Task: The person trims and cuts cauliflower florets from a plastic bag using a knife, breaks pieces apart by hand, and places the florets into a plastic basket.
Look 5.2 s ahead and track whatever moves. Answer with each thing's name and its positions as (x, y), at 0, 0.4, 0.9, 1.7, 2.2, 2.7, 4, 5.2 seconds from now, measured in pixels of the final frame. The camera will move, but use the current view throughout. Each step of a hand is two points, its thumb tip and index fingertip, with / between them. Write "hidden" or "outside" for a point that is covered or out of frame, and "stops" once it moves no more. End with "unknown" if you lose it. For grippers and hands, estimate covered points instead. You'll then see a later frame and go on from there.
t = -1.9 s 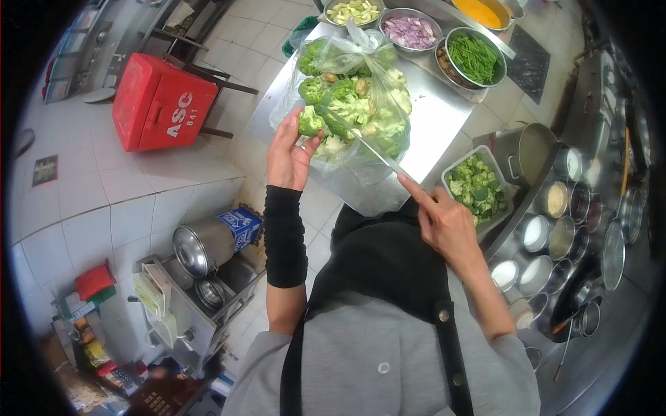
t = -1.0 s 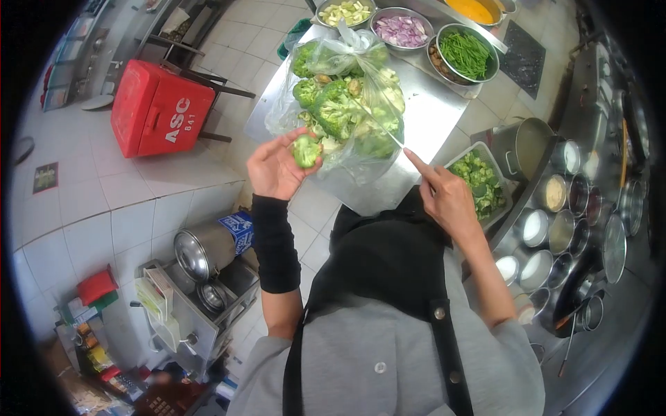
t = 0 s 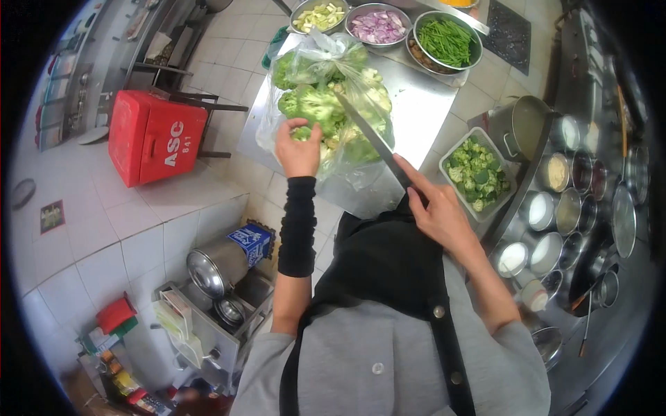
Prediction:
black-handled kitchen knife: (379, 146) (368, 159) (361, 156) (376, 138) (375, 152) (391, 163) (361, 174) (374, 169)
small broccoli florets: (302, 133) (300, 140) (297, 137) (301, 163) (457, 187) hidden hidden hidden
handful of broccoli florets: hidden hidden hidden hidden hidden hidden (303, 134) (290, 129)
left hand: (313, 126)/(300, 122) (313, 133)/(296, 128) (311, 128)/(299, 130) (306, 157)/(295, 145) (459, 183)/(462, 169) (424, 200)/(431, 180) (308, 137)/(294, 132) (308, 125)/(297, 117)
right hand: (416, 195)/(399, 153) (411, 206)/(388, 167) (405, 194)/(375, 157) (411, 187)/(390, 148) (430, 224)/(416, 193) (423, 231)/(429, 198) (404, 214)/(379, 179) (417, 213)/(394, 176)

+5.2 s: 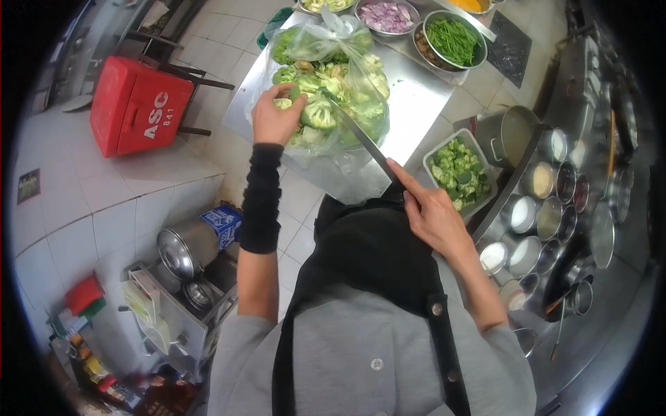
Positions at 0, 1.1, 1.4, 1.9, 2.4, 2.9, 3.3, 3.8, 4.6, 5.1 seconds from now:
black-handled kitchen knife: (373, 149) (356, 145) (358, 148) (368, 166) (367, 152) (373, 116) (535, 134) (550, 171) (421, 111) (370, 125)
large broccoli chunk: hidden hidden hidden hidden hidden hidden hidden hidden (321, 101) (304, 118)
handful of broccoli florets: (285, 102) (290, 135) (266, 140) (285, 106) (288, 114) (272, 122) (431, 174) hidden hidden hidden
left hand: (305, 99)/(294, 90) (305, 126)/(292, 117) (249, 133)/(265, 116) (305, 114)/(293, 99) (307, 111)/(284, 103) (272, 113)/(265, 105) (439, 171)/(439, 159) (447, 159)/(435, 128) (329, 88)/(319, 81) (314, 120)/(295, 105)
right hand: (412, 197)/(393, 157) (397, 181)/(368, 141) (399, 190)/(371, 150) (413, 208)/(385, 168) (407, 195)/(384, 156) (413, 174)/(395, 127) (534, 180)/(551, 144) (537, 210)/(556, 184) (441, 168)/(440, 128) (403, 182)/(386, 140)

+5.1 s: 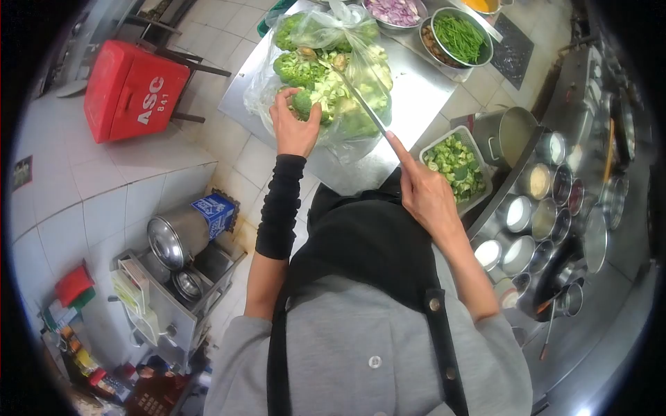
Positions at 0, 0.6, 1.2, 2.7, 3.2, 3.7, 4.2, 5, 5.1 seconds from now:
black-handled kitchen knife: (374, 115) (339, 90) (376, 89) (336, 72) (336, 72) (336, 72) (336, 72) (334, 71) (349, 80)
large broccoli chunk: (306, 105) (297, 95) (294, 103) (373, 125) (367, 123) (342, 129) (329, 122) (306, 117) (305, 112)
small broccoli floret: hidden hidden hidden (403, 129) (447, 183) hidden hidden hidden hidden
left hand: (316, 107)/(297, 91) (294, 96)/(276, 82) (280, 103)/(275, 84) (372, 148)/(383, 98) (361, 129)/(363, 97) (338, 140)/(334, 116) (330, 137)/(312, 106) (305, 127)/(287, 109) (306, 120)/(283, 103)
right hand: (405, 175)/(391, 131) (371, 139)/(349, 93) (399, 140)/(383, 98) (385, 134)/(389, 127) (456, 173)/(453, 174) (430, 178)/(427, 177) (414, 135)/(417, 138) (378, 100)/(380, 79) (379, 113)/(387, 102)

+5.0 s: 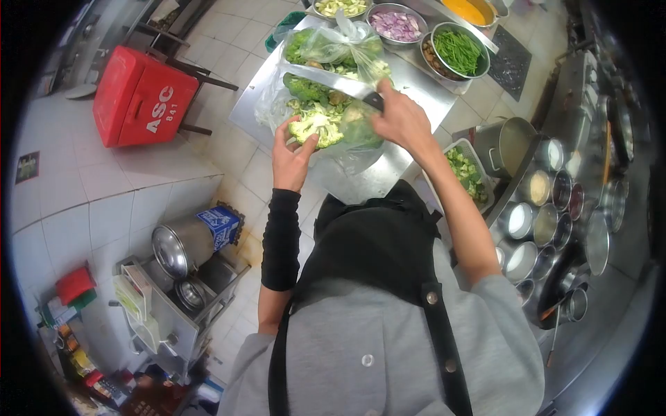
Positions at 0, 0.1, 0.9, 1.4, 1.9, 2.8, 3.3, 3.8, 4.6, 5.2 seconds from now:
black-handled kitchen knife: (341, 84) (356, 93) (381, 157) (330, 122) (331, 85) (341, 81) stops
large broccoli chunk: (315, 127) (314, 122) (327, 114) (309, 118) (286, 117) (339, 111) (361, 118) (358, 122) (357, 113) (360, 129)
small broccoli floret: hidden hidden hidden hidden hidden (404, 132) (441, 115) (428, 113) (403, 109) (448, 198)
left hand: (314, 137)/(297, 119) (315, 130)/(293, 114) (335, 118)/(307, 108) (316, 124)/(293, 119) (280, 130)/(265, 116) (354, 123)/(340, 90) (372, 128)/(358, 97) (359, 120)/(355, 99) (366, 131)/(353, 91) (362, 121)/(353, 111)
right hand: (382, 111)/(385, 91) (384, 123)/(391, 113) (405, 184)/(412, 186) (373, 156)/(373, 150) (371, 112)/(370, 106) (388, 131)/(399, 120) (422, 118)/(428, 100) outside (375, 113)/(380, 96) (452, 189)/(454, 188)

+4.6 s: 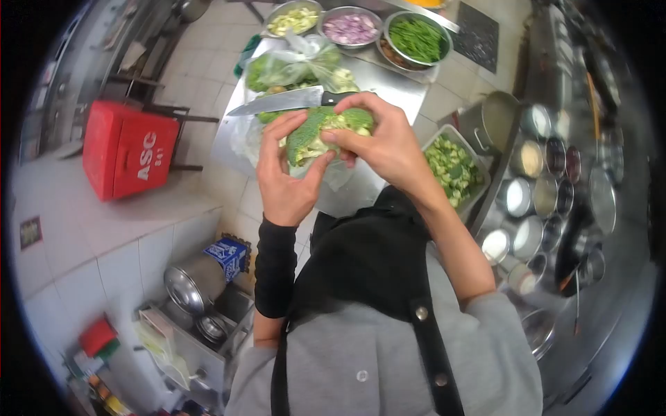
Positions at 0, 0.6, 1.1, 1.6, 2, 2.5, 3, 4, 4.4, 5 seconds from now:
white plastic basket of florets: (454, 168) (454, 168) (454, 168) (454, 168) (454, 168) (454, 168) (454, 168) (450, 171) (450, 171) (426, 208)
large broccoli chunk: (312, 136) (328, 146) (327, 162) (344, 156) (347, 149) (356, 167) (367, 184) (390, 226) (388, 228) (371, 246)
small broccoli floret: (357, 121) (440, 190) hidden hidden hidden hidden hidden hidden hidden hidden
left hand: (327, 152)/(302, 116) (326, 139)/(319, 129) (325, 172)/(317, 140) (351, 172)/(341, 130) (351, 176)/(335, 122) (354, 171)/(355, 148) (355, 187)/(362, 171) (387, 220)/(386, 222) (384, 221)/(383, 224) (384, 224)/(378, 229)
right hand: (328, 133)/(333, 113) (442, 180)/(444, 178) (416, 196)/(418, 189) (377, 160)/(376, 138) (370, 170)/(367, 144) (381, 168)/(379, 156) (428, 164)/(426, 162) (437, 192)/(432, 195) (433, 193)/(435, 193) (419, 247)/(422, 241)

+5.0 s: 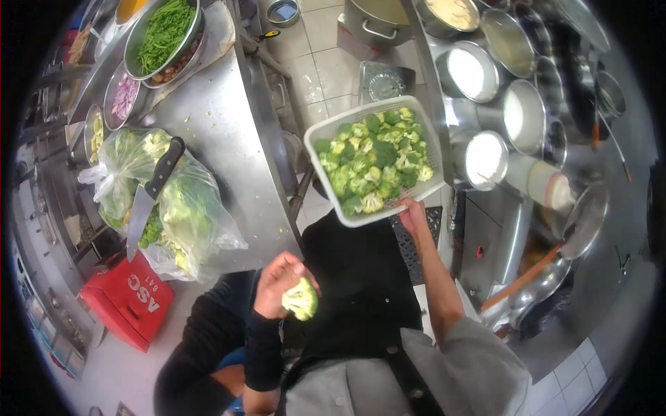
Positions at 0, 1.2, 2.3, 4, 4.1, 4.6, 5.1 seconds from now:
black-handled kitchen knife: (148, 198) (148, 198) (148, 198) (148, 198) (148, 198) (145, 210) (132, 238)
white plastic basket of florets: (375, 160) (365, 276) (445, 85) (539, 44) stops
large broccoli chunk: (300, 298) (310, 327) (245, 104) (202, 242) (200, 257) (152, 279) (154, 293)
left hand: (297, 264)/(299, 269) (302, 312)/(299, 308) (229, 73)/(244, 58) (189, 270)/(178, 258) (203, 264)/(186, 255) (162, 287)/(147, 280) (164, 304)/(144, 288)
right hand: (401, 201)/(402, 192) (412, 294)/(411, 287) (488, 208)/(501, 183) (228, 250)/(226, 245) (232, 234)/(226, 230) (159, 197)/(144, 185) (145, 233)/(132, 230)

